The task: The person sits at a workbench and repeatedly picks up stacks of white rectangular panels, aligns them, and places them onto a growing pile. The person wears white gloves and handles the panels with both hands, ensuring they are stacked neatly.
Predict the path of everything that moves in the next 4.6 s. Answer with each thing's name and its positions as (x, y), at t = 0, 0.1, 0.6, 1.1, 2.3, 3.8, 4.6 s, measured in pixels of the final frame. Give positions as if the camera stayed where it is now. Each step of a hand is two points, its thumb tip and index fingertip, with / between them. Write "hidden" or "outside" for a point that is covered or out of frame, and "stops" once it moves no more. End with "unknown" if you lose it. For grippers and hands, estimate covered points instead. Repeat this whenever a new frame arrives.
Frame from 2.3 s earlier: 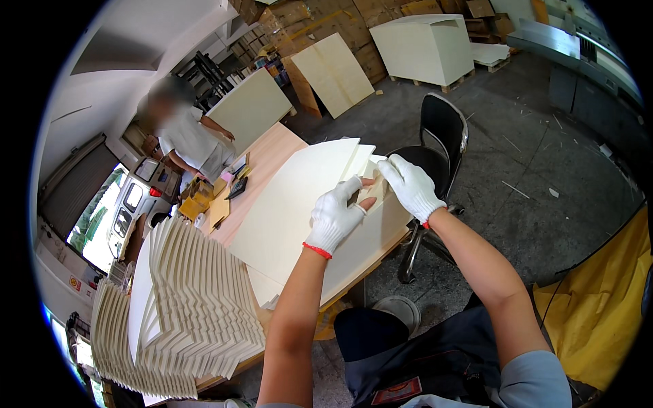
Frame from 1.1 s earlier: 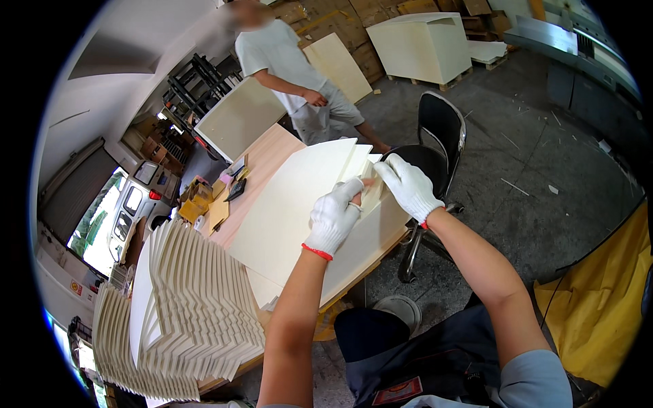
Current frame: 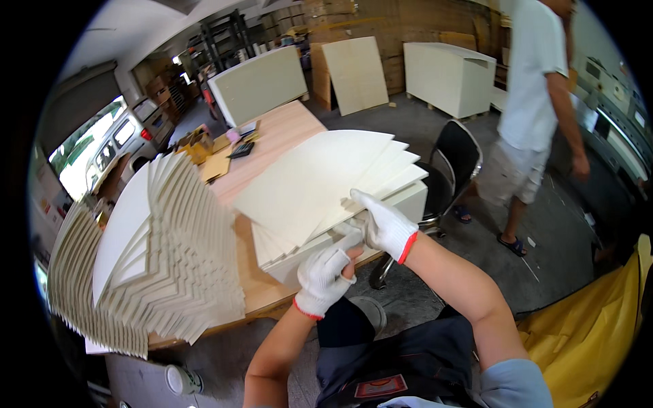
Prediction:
fanned bundle of white sheets: (321, 188) (320, 190) (335, 208) (354, 243) (131, 211) (116, 216) (116, 216)
left hand: (349, 255)/(357, 245) (332, 269)/(336, 262) (323, 285)/(318, 270) (317, 296)/(317, 279) (108, 243)/(111, 238) (271, 276)/(260, 231) (318, 154)/(307, 145)
right hand: (355, 189)/(347, 191) (342, 195)/(339, 197) (377, 216)/(377, 212) (428, 271)/(420, 261) (227, 190)/(222, 203) (422, 197)/(427, 189) (415, 203)/(419, 190)

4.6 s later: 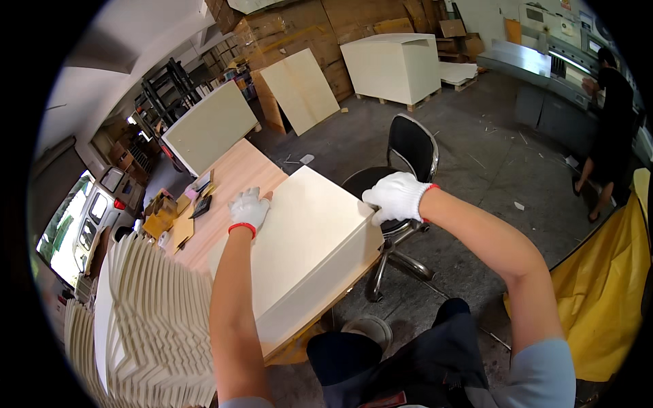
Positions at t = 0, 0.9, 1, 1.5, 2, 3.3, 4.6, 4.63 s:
bundle of white sheets: (298, 235) (298, 235) (298, 235) (282, 235) stops
left hand: (269, 196)/(258, 189) (285, 187)/(281, 187) (285, 187)/(281, 184) (329, 223)/(328, 213) (336, 223)/(335, 208) (340, 224)/(334, 206) (342, 228)/(337, 210) (342, 228)/(339, 209)
right hand: (376, 224)/(378, 208) (380, 225)/(391, 212) (374, 221)/(386, 213) (349, 206)/(372, 197) (349, 179)/(356, 194) (351, 184)/(357, 191) stops

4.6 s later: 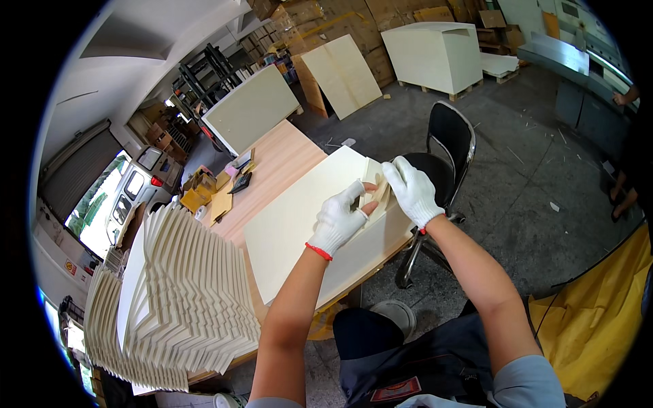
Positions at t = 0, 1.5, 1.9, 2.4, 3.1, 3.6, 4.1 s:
right hand: (384, 169)/(392, 172) (388, 170)/(394, 178) (388, 170)/(394, 176) (388, 170)/(395, 179) (387, 180)/(395, 180) (390, 171)/(396, 181) (394, 193)/(409, 191)

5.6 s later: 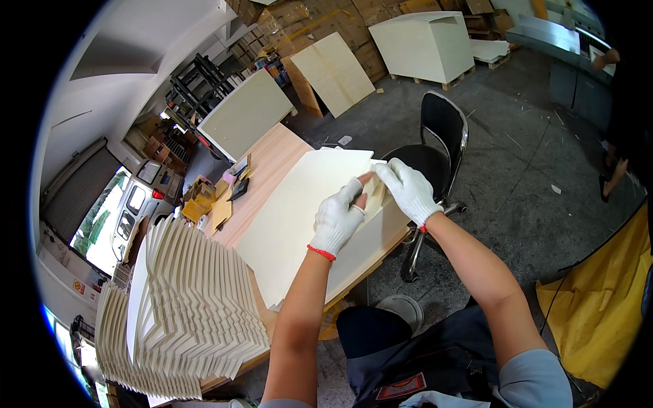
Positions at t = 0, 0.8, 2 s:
right hand: (381, 167)/(388, 174) (390, 185)/(408, 183) (393, 167)/(400, 175)

